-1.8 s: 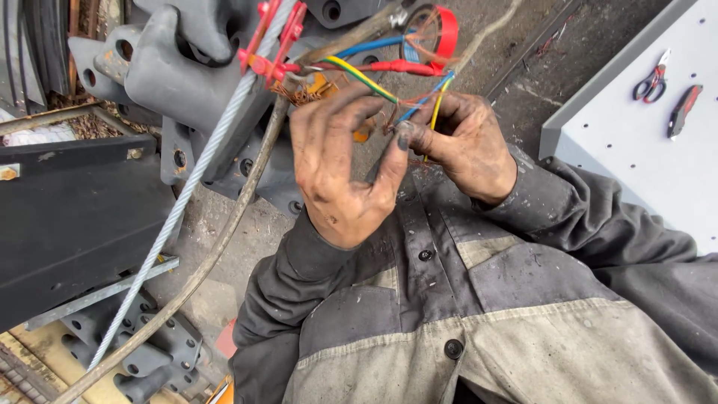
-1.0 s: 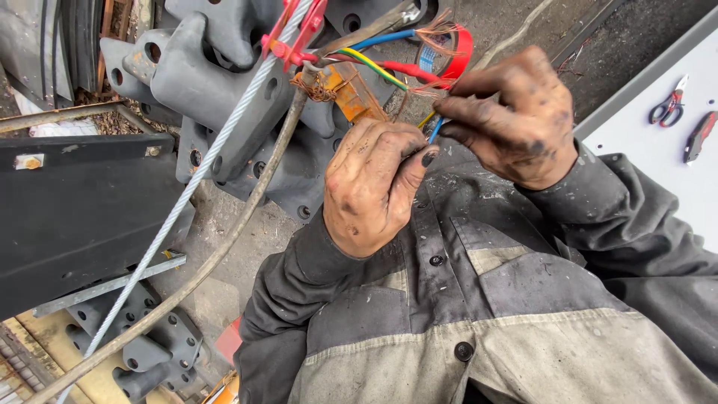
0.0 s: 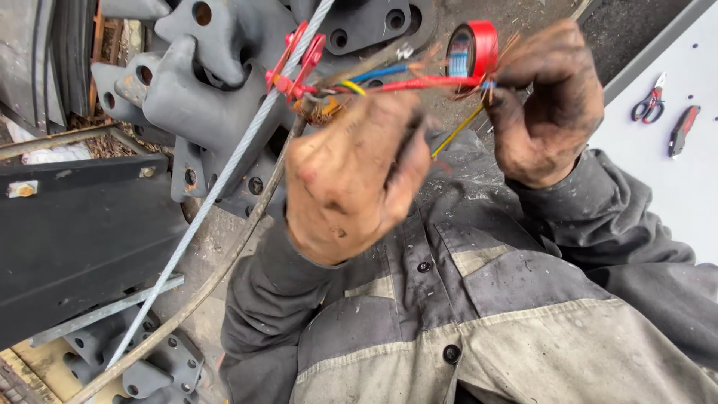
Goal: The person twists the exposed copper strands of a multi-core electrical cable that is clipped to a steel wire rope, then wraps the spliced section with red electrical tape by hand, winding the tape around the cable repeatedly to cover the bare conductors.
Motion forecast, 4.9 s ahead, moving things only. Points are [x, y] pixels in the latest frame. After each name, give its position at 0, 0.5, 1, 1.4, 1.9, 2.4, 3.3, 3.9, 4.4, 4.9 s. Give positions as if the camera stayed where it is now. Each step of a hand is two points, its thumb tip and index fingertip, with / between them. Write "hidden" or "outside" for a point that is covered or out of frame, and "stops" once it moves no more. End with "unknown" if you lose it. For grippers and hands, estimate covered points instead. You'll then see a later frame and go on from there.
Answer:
grey multi-core cable with stripped coloured wires: [421, 83] [423, 103] [435, 114] [424, 105] [421, 104] [417, 107] [411, 109] [421, 79] [389, 64] [426, 93]
left hand: [422, 125]/[419, 84] [440, 148]/[459, 113] [441, 173]/[448, 156] [431, 176]/[434, 173] [430, 175]/[429, 174] [431, 172]/[435, 164] [436, 184]/[437, 173] [404, 96]/[405, 96] [445, 66]/[435, 82] [424, 115]/[433, 118]
right hand: [490, 85]/[508, 76] [468, 135]/[489, 129] [466, 164]/[460, 128] [471, 139]/[480, 133] [475, 163]/[473, 152] [462, 169]/[471, 149] [459, 165]/[461, 157] [471, 92]/[467, 94] [428, 123]/[440, 119] [489, 136]/[499, 145]

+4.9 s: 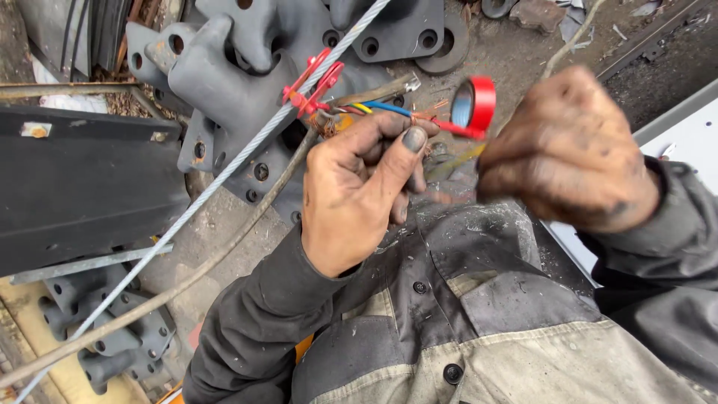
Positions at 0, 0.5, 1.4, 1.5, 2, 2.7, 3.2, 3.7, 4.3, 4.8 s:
grey multi-core cable with stripped coloured wires: [426, 119] [425, 134] [379, 134] [377, 129] [383, 95] [383, 116] [399, 134] [416, 136] [408, 157] [424, 113]
left hand: [419, 140]/[428, 143] [409, 174]/[424, 161] [330, 153]/[329, 140] [339, 149]/[334, 133] [370, 132]/[384, 112] [355, 141]/[343, 113] [349, 154]/[345, 130] [385, 162]/[367, 176] [385, 119]/[397, 107] [375, 81]/[385, 71]
right hand: [477, 170]/[485, 180] [442, 178]/[448, 186] [422, 197]/[424, 210] [411, 204]/[413, 218] [414, 164]/[431, 167] [392, 181]/[394, 179] [442, 186]/[450, 198] [468, 167]/[481, 183] [442, 256]/[445, 237] [518, 135]/[532, 155]

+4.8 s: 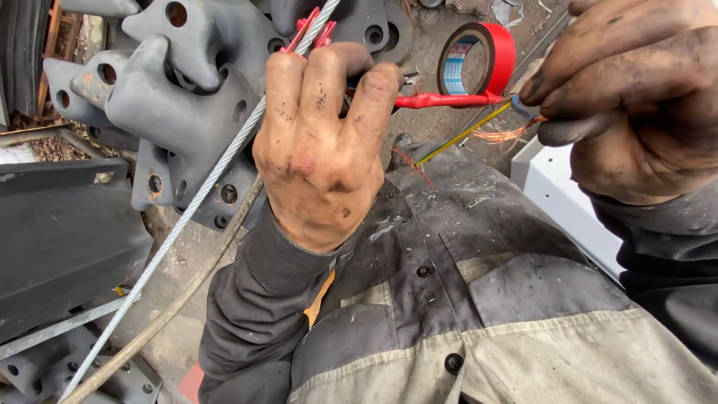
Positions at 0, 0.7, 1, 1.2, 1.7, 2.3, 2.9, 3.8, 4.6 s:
grey multi-core cable with stripped coloured wires: [432, 100] [418, 102] [418, 111] [408, 111] [397, 135] [389, 138] [377, 116] [401, 139] [390, 117]
left hand: [376, 77]/[388, 63] [370, 91]/[379, 57] [382, 130]/[382, 94] [384, 147]/[388, 102] [385, 175]/[382, 132] [412, 162]/[377, 112] [395, 157]/[387, 123] [402, 161]/[402, 147] [387, 130]/[386, 125]
right hand: [531, 103]/[547, 121] [450, 128]/[474, 133] [422, 126]/[446, 127] [410, 120]/[435, 120] [417, 122]/[441, 137] [419, 116]/[423, 132] [400, 138]/[412, 132] [436, 151]/[404, 92] [404, 110]/[404, 85]

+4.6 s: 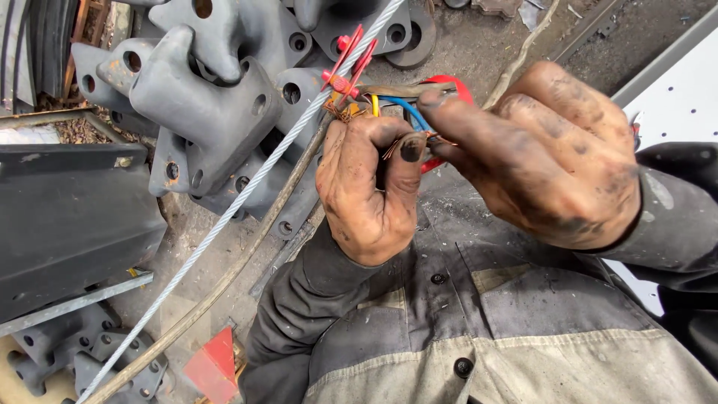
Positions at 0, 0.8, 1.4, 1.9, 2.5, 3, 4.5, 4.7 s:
grey multi-core cable with stripped coloured wires: [420, 128] [420, 131] [428, 145] [417, 139] [417, 151] [406, 140] [414, 153] [417, 148]
roll of red electrical tape: [447, 90] [447, 90] [447, 90] [447, 90] [451, 110] [438, 110] stops
left hand: [416, 141]/[414, 136] [431, 167]/[431, 156] [430, 171]/[441, 153] [423, 184]/[425, 153] [424, 180]/[428, 169] [415, 177]/[418, 156] [415, 176]/[423, 160] [415, 175]/[421, 155]
right hand: [434, 121]/[437, 98] [510, 164]/[451, 143] [466, 146]/[462, 174] [456, 145]/[445, 139] [433, 196]/[448, 129] [451, 143]/[436, 137] [435, 154]/[443, 145] [453, 145]/[470, 185]

